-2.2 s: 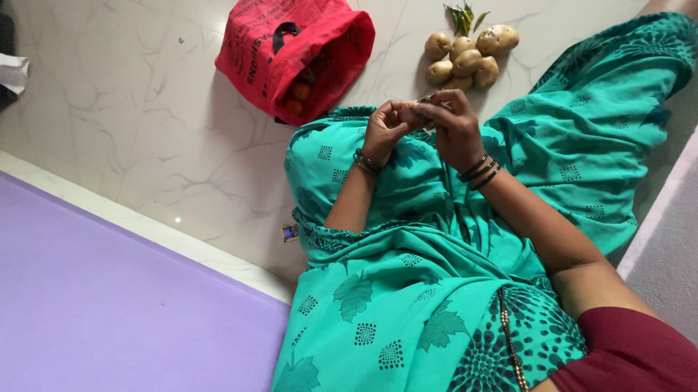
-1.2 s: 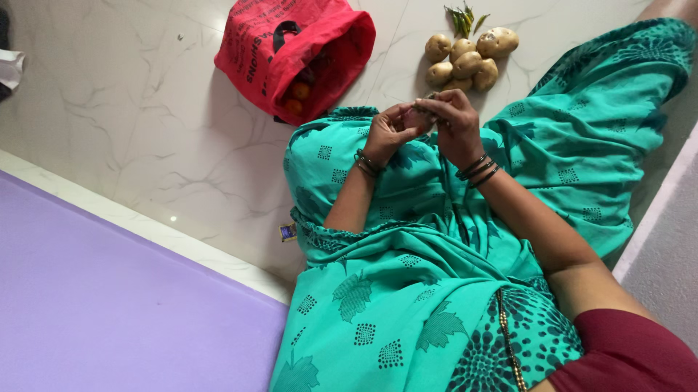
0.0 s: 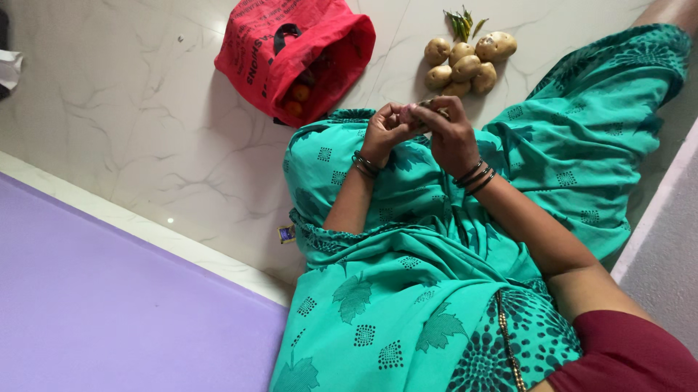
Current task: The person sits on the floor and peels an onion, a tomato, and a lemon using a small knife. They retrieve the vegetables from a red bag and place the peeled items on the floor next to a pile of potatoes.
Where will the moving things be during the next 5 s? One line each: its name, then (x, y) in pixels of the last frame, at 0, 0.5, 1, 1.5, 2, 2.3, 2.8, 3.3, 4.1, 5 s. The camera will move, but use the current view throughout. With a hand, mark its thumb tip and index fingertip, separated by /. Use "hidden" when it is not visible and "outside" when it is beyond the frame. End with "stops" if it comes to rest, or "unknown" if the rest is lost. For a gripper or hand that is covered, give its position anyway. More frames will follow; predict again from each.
left hand: (409, 127)/(408, 113) (417, 132)/(417, 109) (417, 130)/(415, 127) (414, 128)/(412, 123) (415, 132)/(413, 107) (411, 130)/(412, 111) (416, 134)/(415, 107) (408, 122)/(412, 112) stops

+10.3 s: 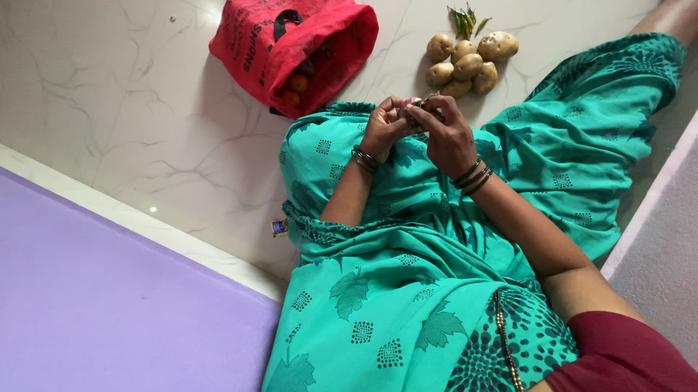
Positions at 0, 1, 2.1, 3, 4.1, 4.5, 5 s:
small knife: (423, 109) (423, 110) (429, 102) (429, 103) (438, 106) (426, 108) (440, 112)
right hand: (431, 123)/(410, 108) (437, 119)/(417, 100) (441, 116)/(426, 94) (440, 113)/(427, 95) (447, 116)/(431, 97) (441, 117)/(424, 100) (441, 120)/(429, 105)

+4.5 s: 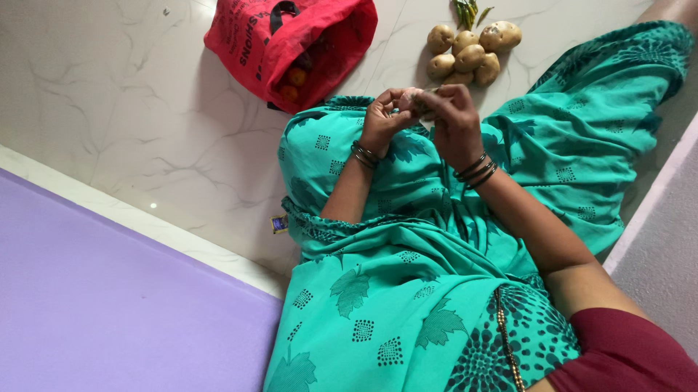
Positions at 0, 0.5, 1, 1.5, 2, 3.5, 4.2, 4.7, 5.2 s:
small knife: (424, 103) (439, 107) (429, 98) (439, 105) (428, 101) (430, 100) (433, 97) (435, 95) (430, 101)

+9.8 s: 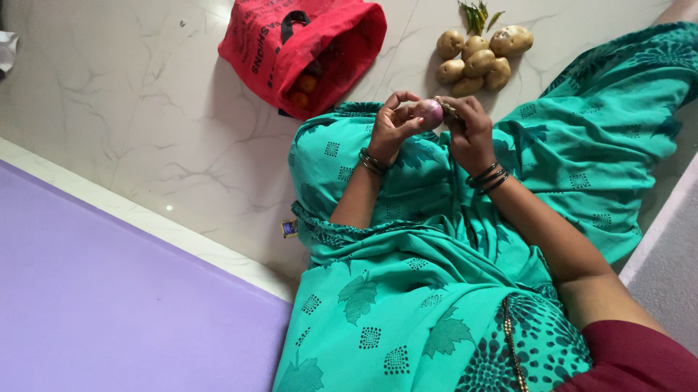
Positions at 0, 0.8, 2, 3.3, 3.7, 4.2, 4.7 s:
small red onion: (428, 113) (427, 108) (413, 99) (414, 100) (420, 101) (409, 105) (402, 113)
small knife: (446, 108) (443, 104) (439, 106) (427, 112) (444, 107) (446, 98) (410, 124)
left hand: (421, 122)/(417, 101) (412, 109)/(419, 99) (416, 111)/(406, 91) (415, 110)/(408, 102) (429, 119)/(413, 97) (392, 98)/(412, 85) (381, 94)/(413, 103)
right hand: (448, 116)/(440, 99) (447, 109)/(441, 91) (440, 113)/(438, 101) (438, 119)/(428, 102) (436, 109)/(438, 107) (450, 105)/(444, 89) (423, 126)/(412, 108)

